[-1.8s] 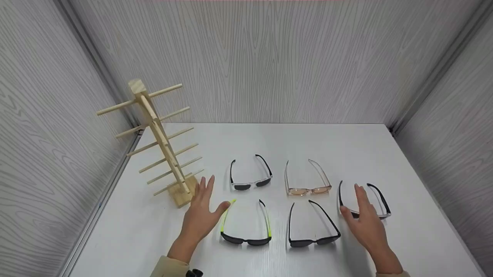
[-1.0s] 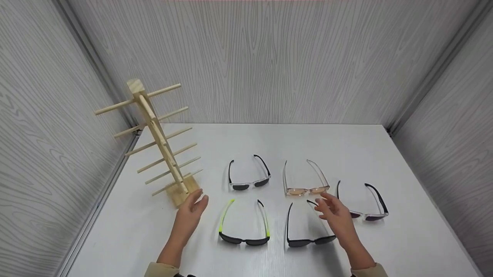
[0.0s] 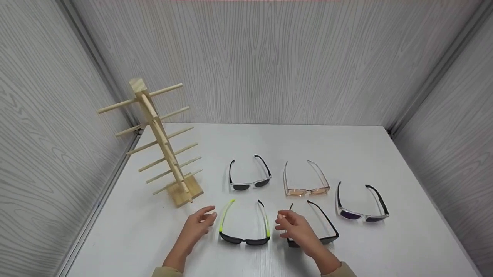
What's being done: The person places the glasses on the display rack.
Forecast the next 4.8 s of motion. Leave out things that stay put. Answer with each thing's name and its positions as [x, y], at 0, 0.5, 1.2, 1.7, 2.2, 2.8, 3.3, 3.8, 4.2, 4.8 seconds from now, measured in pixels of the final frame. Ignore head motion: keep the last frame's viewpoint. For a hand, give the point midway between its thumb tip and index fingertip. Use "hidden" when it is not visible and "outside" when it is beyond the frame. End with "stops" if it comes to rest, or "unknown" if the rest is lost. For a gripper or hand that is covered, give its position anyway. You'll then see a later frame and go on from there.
sunglasses with neon green arms: [244, 240] [244, 240] [241, 241] [241, 242] [240, 242] [238, 234] [237, 227] [231, 222] [226, 220] [215, 220]
left hand: [214, 206] [218, 213] [219, 218] [220, 222] [218, 221] [214, 215] [209, 210] [202, 207] [197, 209] [187, 212]
right hand: [274, 209] [266, 216] [257, 229] [257, 229] [257, 225] [255, 212] [251, 205] [245, 201] [239, 197] [229, 197]

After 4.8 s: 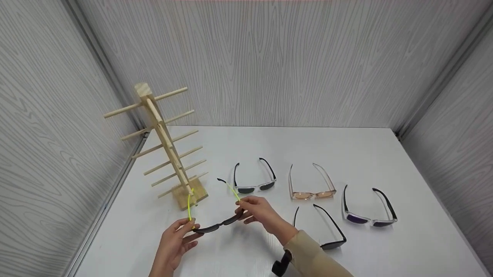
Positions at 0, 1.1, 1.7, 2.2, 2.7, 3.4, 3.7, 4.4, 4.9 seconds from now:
sunglasses with neon green arms: [220, 223] [204, 210] [199, 203] [194, 200] stops
left hand: [192, 215] [174, 206] [170, 200] [165, 198] [166, 197] [164, 199] [163, 201] [168, 216] [183, 218]
right hand: [234, 201] [218, 188] [213, 181] [208, 180] [208, 182] [210, 181] [215, 181] [224, 191] [231, 194]

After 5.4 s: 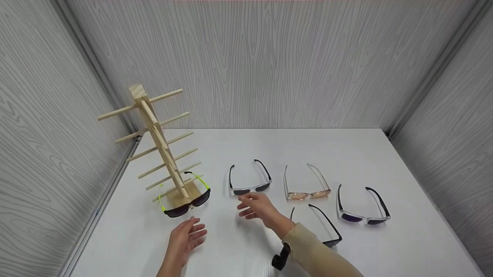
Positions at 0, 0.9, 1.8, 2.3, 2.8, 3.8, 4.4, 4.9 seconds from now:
left hand: [194, 214] [210, 209] [236, 208] [249, 209] [266, 217] [287, 231] [289, 232] [291, 234]
right hand: [236, 195] [263, 190] [302, 187] [323, 193] [340, 204] [337, 226] [334, 230] [334, 230]

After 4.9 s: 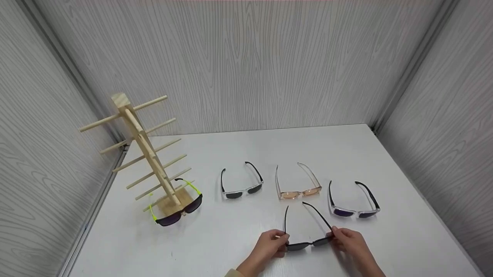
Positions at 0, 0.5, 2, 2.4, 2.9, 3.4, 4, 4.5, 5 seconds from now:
all-black sunglasses: [311, 243] [311, 242] [293, 230] [286, 227] [277, 223] [268, 220] [258, 218] [253, 217] [245, 215]
left hand: [286, 233] [285, 231] [267, 218] [259, 215] [251, 212] [242, 209] [231, 207] [225, 207] [216, 206]
right hand: [327, 227] [326, 226] [309, 213] [302, 210] [294, 206] [284, 203] [275, 200] [268, 198] [260, 195]

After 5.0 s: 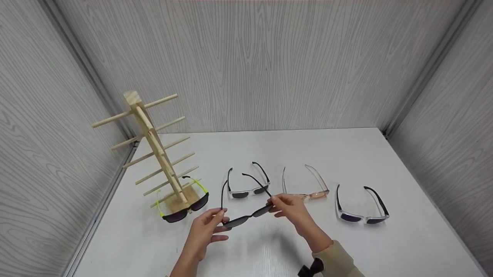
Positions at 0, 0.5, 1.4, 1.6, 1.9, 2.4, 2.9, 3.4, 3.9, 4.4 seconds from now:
all-black sunglasses: [250, 215] [243, 216] [226, 214] [222, 212] [214, 211] [205, 208] [197, 206] [188, 205] [185, 201] [185, 199]
left hand: [222, 205] [214, 208] [196, 209] [191, 208] [184, 208] [174, 207] [166, 204] [156, 201] [153, 199] [154, 197]
right hand: [266, 196] [257, 195] [240, 191] [235, 189] [228, 188] [218, 184] [210, 180] [202, 179] stops

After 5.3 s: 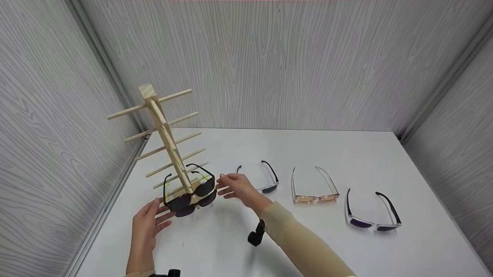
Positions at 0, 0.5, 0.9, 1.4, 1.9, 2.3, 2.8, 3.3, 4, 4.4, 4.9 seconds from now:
left hand: [158, 194] [162, 206] [171, 215] [184, 218] [204, 213] [217, 208] [229, 197] [232, 189] [236, 185] stops
right hand: [215, 176] [226, 188] [236, 196] [249, 197] [260, 196] [268, 194] [276, 187] [276, 182] [274, 179] stops

